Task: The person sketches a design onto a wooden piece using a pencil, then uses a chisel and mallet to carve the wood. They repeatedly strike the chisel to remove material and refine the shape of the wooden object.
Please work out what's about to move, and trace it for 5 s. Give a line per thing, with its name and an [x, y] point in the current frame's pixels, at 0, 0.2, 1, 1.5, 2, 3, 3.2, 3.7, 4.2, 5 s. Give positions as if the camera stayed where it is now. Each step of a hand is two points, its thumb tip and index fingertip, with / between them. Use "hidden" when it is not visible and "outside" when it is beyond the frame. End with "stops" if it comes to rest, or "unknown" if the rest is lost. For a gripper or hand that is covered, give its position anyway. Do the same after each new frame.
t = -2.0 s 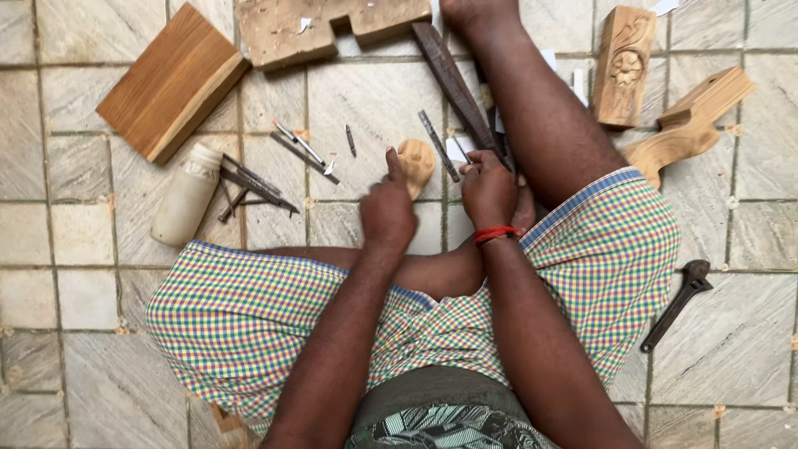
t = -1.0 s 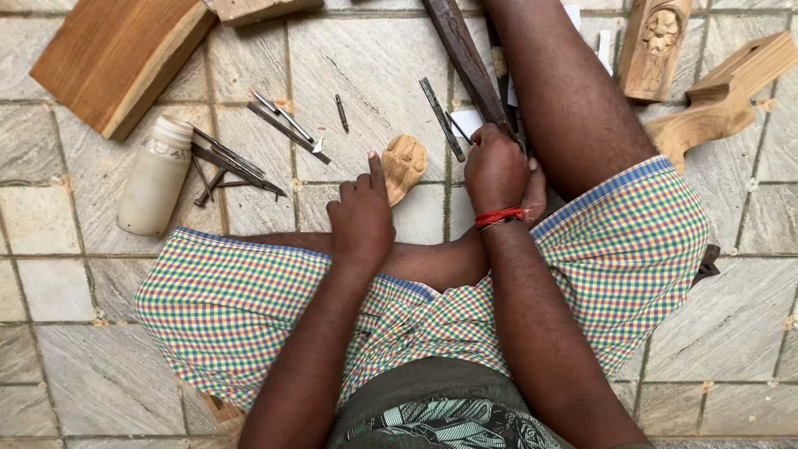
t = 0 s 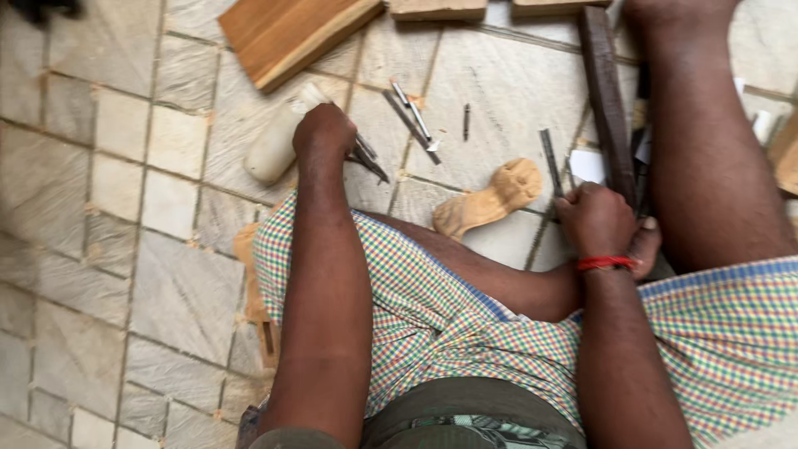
flat steel chisel: [551, 162] [551, 162] [551, 162] [551, 162] [551, 162] [551, 162] [551, 162] [551, 162] [557, 184] [523, 168]
narrow dark steel chisel: [358, 127] [357, 125] [406, 98] stops
wide grey steel chisel: [363, 152] [363, 145] [400, 130] stops
slim pointed steel gouge: [372, 163] [375, 159] [413, 137] stops
left hand: [342, 127]/[337, 128] [346, 128]/[328, 122] [376, 127]/[374, 123] [429, 135]/[417, 137] [456, 196]/[455, 188] [479, 198]/[480, 185] [475, 191]/[470, 176] [493, 166]/[508, 151] [550, 144]/[542, 142] [505, 161]/[506, 153]
right hand: [557, 203]/[569, 200] [565, 204]/[573, 195] [564, 195]/[571, 190] outside [756, 269]/[753, 258] [671, 122]/[674, 118] [686, 126]/[690, 124] outside [636, 181]/[665, 126] [617, 195]/[650, 139]

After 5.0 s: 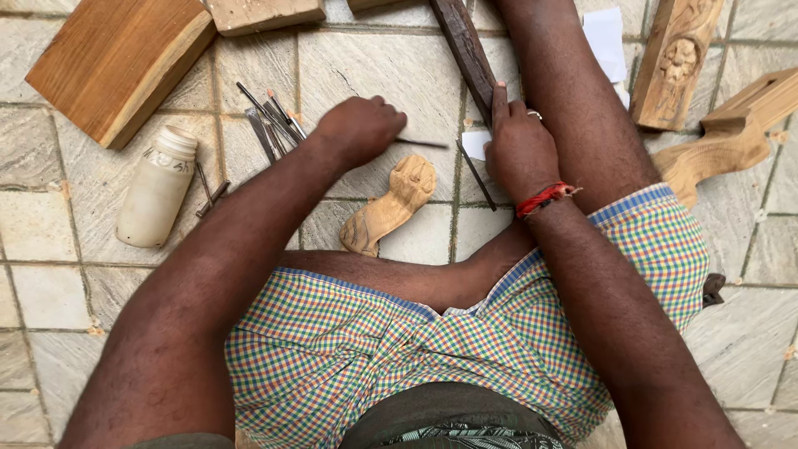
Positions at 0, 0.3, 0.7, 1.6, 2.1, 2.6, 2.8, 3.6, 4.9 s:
long dark wooden mallet stick: [471, 60] [479, 79] [530, 131] [518, 141] [516, 138] [476, 116] [480, 118] [449, 132] [354, 133]
flat steel chisel: [409, 141] [359, 105] [402, 101] [372, 109] [405, 109] [416, 118] [413, 115] [406, 126] hidden
left hand: [382, 141]/[381, 132] [348, 141]/[349, 140] [399, 139]/[394, 129] [400, 136]/[385, 123] [404, 139]/[410, 109] [407, 140]/[413, 130] [405, 144]/[411, 133] [403, 152]/[406, 143] [382, 150]/[387, 165]
right hand: [492, 147]/[504, 86] [486, 130]/[506, 78] [516, 166]/[540, 122] [509, 179]/[530, 131] [503, 192]/[537, 128] [518, 180]/[527, 107] [505, 176]/[520, 112] [505, 195]/[507, 138] [450, 173]/[432, 123]

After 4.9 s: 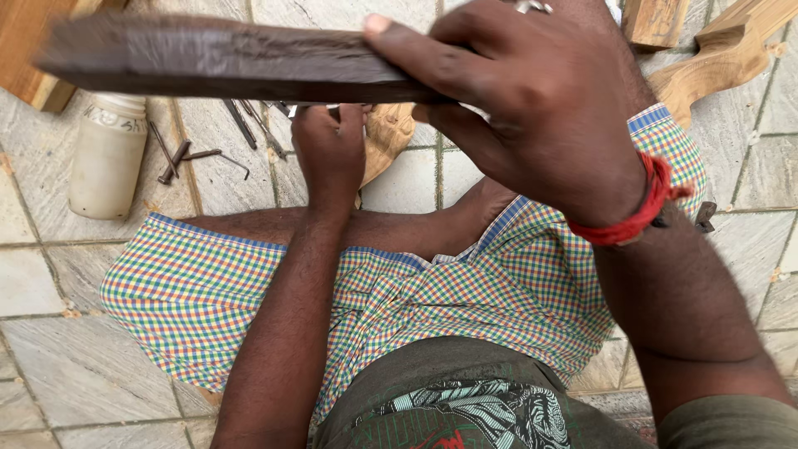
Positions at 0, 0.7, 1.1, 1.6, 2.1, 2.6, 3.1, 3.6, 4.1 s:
long dark wooden mallet stick: [293, 62] [332, 66] [375, 71] [350, 55] [363, 58] [379, 64] [430, 62] [389, 67] [387, 73]
left hand: [351, 98]/[359, 115] [361, 97]/[349, 95] [360, 96]/[348, 94] [365, 96]/[352, 96] [365, 93]/[353, 93] [370, 91]/[361, 91] [363, 76]/[350, 64] [374, 90]/[357, 73] [372, 97]/[358, 86]
right hand: [425, 110]/[395, 44] [433, 89]/[381, 49] [447, 80]/[394, 47] [447, 104]/[415, 51] [453, 115]/[427, 52] [462, 120]/[438, 58] [475, 129]/[481, 56] [470, 124]/[455, 58] [467, 132]/[452, 65]

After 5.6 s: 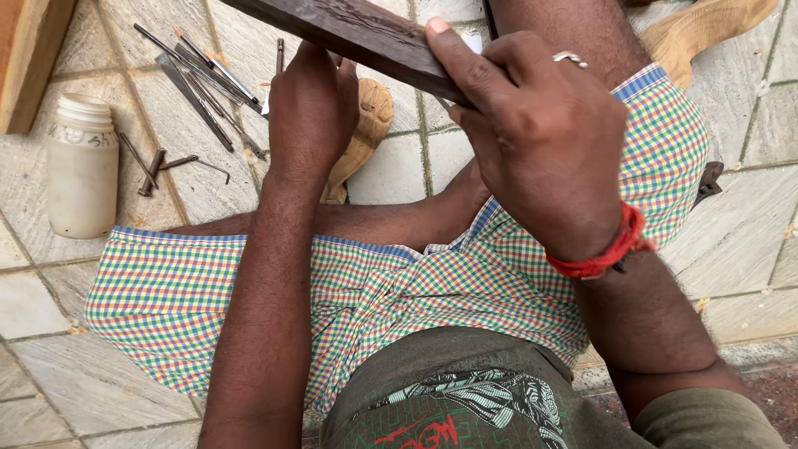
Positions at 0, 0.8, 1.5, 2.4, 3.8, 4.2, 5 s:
long dark wooden mallet stick: [380, 44] [494, 52] [376, 47] [503, 13] [500, 32] [510, 36] [500, 48]
flat steel chisel: hidden [284, 47] [331, 62] [321, 56] [321, 56] hidden hidden
narrow dark steel chisel: [166, 50] [166, 50] [166, 50] [166, 50] [317, 19] [398, 0] [394, 17]
left hand: [350, 63]/[332, 45] [319, 43]/[312, 17] [348, 66]/[331, 38] [242, 41]/[250, 48] [316, 34]/[322, 22] [376, 38]/[384, 19] [371, 33]/[384, 28]
right hand: [458, 112]/[442, 37] [466, 79]/outside [447, 110]/[445, 47] [494, 75]/[507, 24] [488, 73]/[511, 14] [497, 71]/[519, 16] [484, 85]/[520, 7]

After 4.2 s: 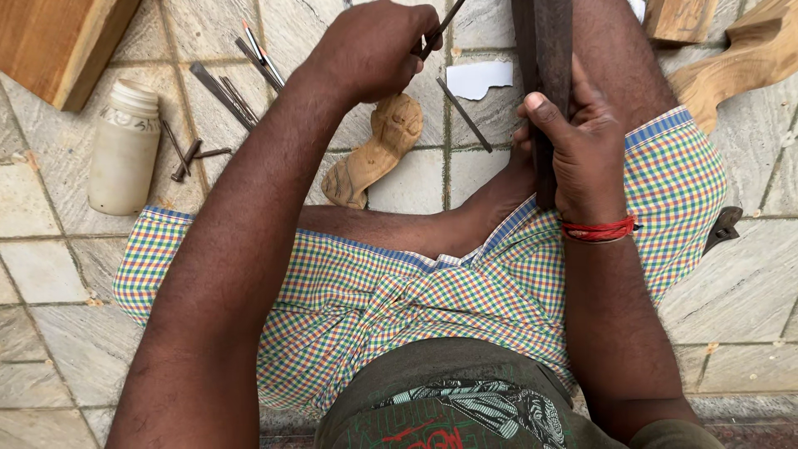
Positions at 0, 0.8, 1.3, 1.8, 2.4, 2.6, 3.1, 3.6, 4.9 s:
long dark wooden mallet stick: [546, 69] [536, 79] [530, 75] [542, 78] [542, 78] [531, 79] [532, 80] [535, 79] [565, 77]
narrow dark steel chisel: [441, 26] [434, 41] [433, 44] [428, 44] [428, 42] [426, 42] [426, 45] [422, 42] [423, 37]
left hand: [416, 59]/[425, 42] [410, 54]/[423, 50] [411, 65]/[418, 57] [411, 58]/[413, 49] [403, 62]/[413, 56] [408, 54]/[417, 44] [408, 60]/[416, 51] [406, 57]/[411, 49] [407, 59]/[397, 69]
right hand: [531, 100]/[555, 51] [517, 112]/[558, 43] [520, 114]/[556, 47] [522, 107]/[559, 39] [523, 109]/[560, 42] [521, 119]/[547, 52] [520, 121]/[544, 52] [526, 116]/[551, 42] [545, 100]/[576, 39]

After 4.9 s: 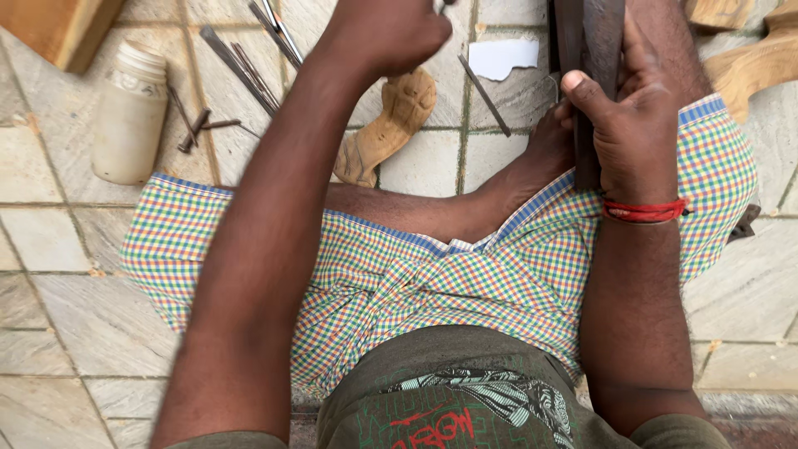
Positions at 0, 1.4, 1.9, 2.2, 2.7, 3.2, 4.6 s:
carved wooden paw-shaped leg: [389, 126] outside outside stops
long dark wooden mallet stick: [591, 56] outside outside outside outside outside [516, 78]
narrow dark steel chisel: [443, 6] [459, 55] [347, 86] [386, 84] [377, 62] [316, 82] [367, 23]
left hand: [422, 31]/[411, 42] [437, 13]/[482, 7] [375, 111]/[371, 92] [415, 124]/[385, 65] [410, 71]/[365, 28] [339, 66]/[357, 72] [363, 16]/[362, 14]
right hand: [569, 80]/[606, 17] outside [682, 16]/outside [667, 11]/outside [660, 21]/outside [643, 65]/outside [480, 114]/[514, 72]

